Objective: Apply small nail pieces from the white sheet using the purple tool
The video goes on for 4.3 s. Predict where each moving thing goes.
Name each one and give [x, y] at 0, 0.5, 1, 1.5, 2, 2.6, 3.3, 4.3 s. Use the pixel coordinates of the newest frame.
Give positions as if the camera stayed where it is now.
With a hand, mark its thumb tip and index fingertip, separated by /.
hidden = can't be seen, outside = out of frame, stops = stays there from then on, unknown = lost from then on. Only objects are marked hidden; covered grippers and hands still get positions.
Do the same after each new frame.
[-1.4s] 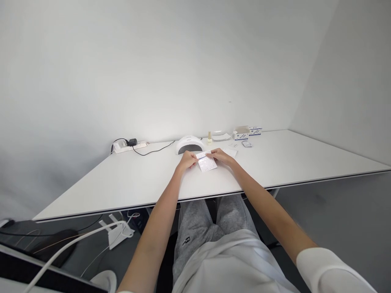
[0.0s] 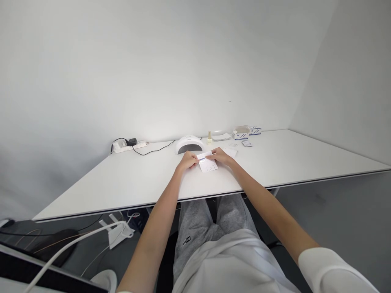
right hand: [205, 159]/[208, 159] [207, 157]/[209, 157] [206, 157]/[209, 157] [206, 149]/[209, 156] [205, 159]/[209, 159] [204, 159]/[207, 157] [206, 149]/[208, 154] [205, 158]/[205, 155]

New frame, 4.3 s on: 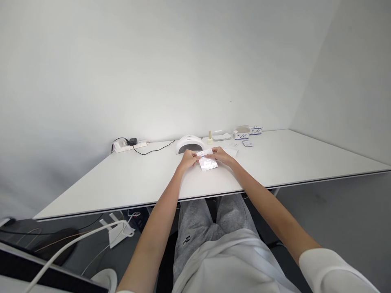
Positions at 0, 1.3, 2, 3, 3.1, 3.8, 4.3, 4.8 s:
right hand: [205, 157]/[205, 155] [206, 153]/[206, 154] [207, 151]/[211, 154] [210, 151]/[218, 152] [209, 151]/[216, 153] [205, 154]/[210, 156] stops

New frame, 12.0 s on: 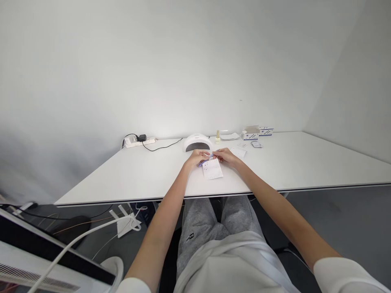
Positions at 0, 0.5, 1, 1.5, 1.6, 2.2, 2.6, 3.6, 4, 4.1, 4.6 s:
right hand: [211, 152]/[214, 158] [211, 152]/[214, 158] [209, 159]/[210, 162] stops

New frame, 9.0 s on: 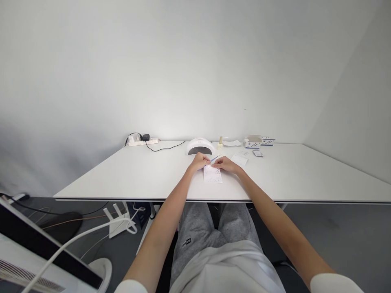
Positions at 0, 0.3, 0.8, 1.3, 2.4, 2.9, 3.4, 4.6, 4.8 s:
purple nail tool: [212, 160] [211, 160] [211, 160] [212, 161] [211, 160] [208, 160] [210, 158] [201, 157] [201, 157]
left hand: [211, 163]/[210, 163] [210, 163]/[210, 163] [211, 163]/[210, 163] [210, 163]/[210, 163] [210, 162]/[210, 163] [210, 160]/[209, 161] [210, 160]/[209, 161] [199, 161]/[199, 160] [198, 162]/[199, 161]

